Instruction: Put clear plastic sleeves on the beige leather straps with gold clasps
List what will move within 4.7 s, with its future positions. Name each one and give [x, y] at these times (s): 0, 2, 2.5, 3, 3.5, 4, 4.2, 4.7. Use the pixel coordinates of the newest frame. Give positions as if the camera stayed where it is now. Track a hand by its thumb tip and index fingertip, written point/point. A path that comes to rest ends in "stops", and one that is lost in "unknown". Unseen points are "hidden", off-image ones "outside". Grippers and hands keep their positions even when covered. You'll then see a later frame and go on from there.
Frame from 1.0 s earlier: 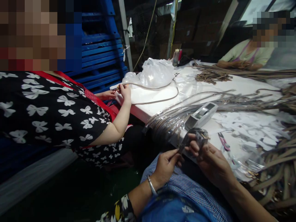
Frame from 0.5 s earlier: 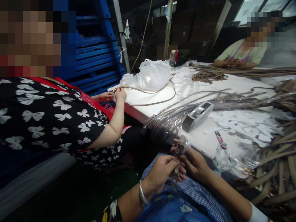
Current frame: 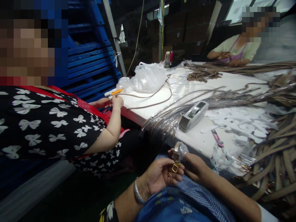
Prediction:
beige strap with gold clasp in clear sleeve: [179, 152] [206, 161] [205, 162] [200, 160] [197, 153] [175, 129] [186, 131] [185, 137]
right hand: [181, 167]/[173, 157] [203, 180]/[194, 157] [209, 172]/[193, 155] [205, 165]/[192, 154] [197, 156]/[190, 152] [226, 130]/[224, 126] [230, 111]/[234, 111] [229, 104]/[227, 107]

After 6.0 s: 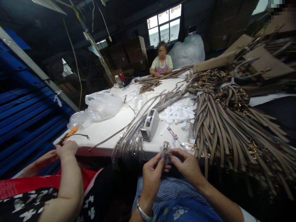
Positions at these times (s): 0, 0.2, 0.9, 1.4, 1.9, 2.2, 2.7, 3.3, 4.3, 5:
beige strap with gold clasp in clear sleeve: [166, 149] [163, 146] [169, 138] [163, 137] [162, 142] [163, 142] [161, 141] [161, 141] stops
white paper tie strip: [168, 156] [168, 155] [170, 156] [167, 155] [170, 157] [170, 149] [166, 143] [165, 144] [166, 138] [164, 138]
left hand: [165, 157]/[164, 151] [164, 155]/[165, 148] [165, 147]/[168, 140] [163, 144]/[164, 139] [162, 148]/[165, 144] [163, 149]/[161, 138] [163, 148]/[163, 142] stops
right hand: [170, 156]/[169, 154] [169, 156]/[167, 147] [170, 146]/[168, 141] [167, 143]/[164, 140] [168, 153]/[169, 150] [171, 152]/[167, 148] [166, 142]/[167, 147] [165, 142]/[169, 147] [166, 139]/[163, 139] [162, 133]/[162, 135]

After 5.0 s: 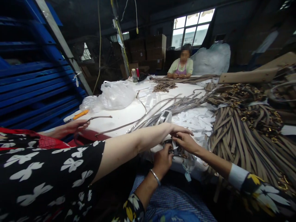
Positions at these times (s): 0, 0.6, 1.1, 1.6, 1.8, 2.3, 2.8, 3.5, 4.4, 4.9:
beige strap with gold clasp in clear sleeve: [169, 144] [171, 147] [174, 144] [187, 149] [193, 160] outside hidden hidden hidden hidden
white paper tie strip: [174, 144] hidden hidden [183, 148] [189, 160] hidden hidden hidden hidden hidden
beige strap with gold clasp in clear sleeve: hidden hidden hidden hidden hidden hidden hidden [134, 130] [100, 166] outside
left hand: [172, 155]/[174, 148] [175, 153]/[177, 152] [178, 154]/[179, 149] [184, 157]/[184, 156] [192, 163]/[189, 160] [204, 147]/[197, 138] unknown
right hand: [173, 138]/[172, 139] [177, 144]/[175, 145] [180, 139]/[179, 141] [192, 158]/[189, 143] [199, 166]/[191, 157] outside [211, 143]/[206, 141] [165, 165]/[160, 164] [156, 207]/[162, 221] [168, 190]/[171, 200]

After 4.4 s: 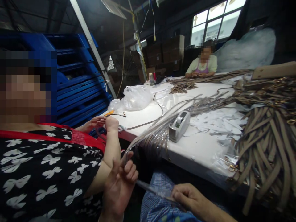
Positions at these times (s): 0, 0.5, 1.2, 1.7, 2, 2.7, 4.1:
beige strap with gold clasp in clear sleeve: [128, 151] [109, 190] [171, 174] [161, 160] [167, 154] [171, 180] [175, 154]
left hand: [117, 160]/[127, 156] [116, 195]/[119, 194] [174, 177]/[176, 179] [166, 155]/[167, 152] [171, 159]/[175, 163] [169, 182]/[168, 193] [171, 170]/[177, 179]
right hand: [173, 194]/[179, 209] [186, 184]/[189, 195] [174, 174]/[175, 177] [159, 189]/[154, 193] [165, 179]/[159, 187] [177, 185]/[176, 188] [175, 152]/[168, 147]

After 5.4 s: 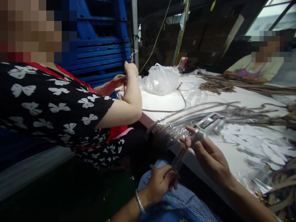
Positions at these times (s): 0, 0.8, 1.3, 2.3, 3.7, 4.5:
beige strap with gold clasp in clear sleeve: [195, 138] [169, 163] [193, 129] [171, 171] [186, 183] [211, 145]
left hand: [175, 170]/[180, 179] [166, 169]/[168, 158] [168, 164]/[173, 162] [158, 170]/[166, 159] [177, 182]/[182, 171] [200, 167]/[202, 177]
right hand: [195, 144]/[186, 131] [173, 156]/[170, 168] [199, 130]/[189, 116] [170, 165]/[168, 180] [187, 182]/[192, 199] [205, 156]/[199, 144]

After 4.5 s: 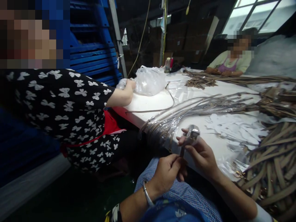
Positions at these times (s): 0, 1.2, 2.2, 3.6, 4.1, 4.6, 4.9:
beige strap with gold clasp in clear sleeve: [191, 136] [191, 150] [200, 158] [196, 148] [201, 144] [200, 146] [193, 142]
left hand: [184, 157]/[188, 166] [183, 159]/[188, 148] [189, 165]/[199, 160] [195, 158]/[191, 151] [181, 124]/[179, 113] [189, 138]/[195, 132] [187, 150]/[195, 145]
right hand: [187, 146]/[182, 137] [189, 158]/[184, 143] [200, 172]/[192, 153] [199, 154]/[189, 149] unknown

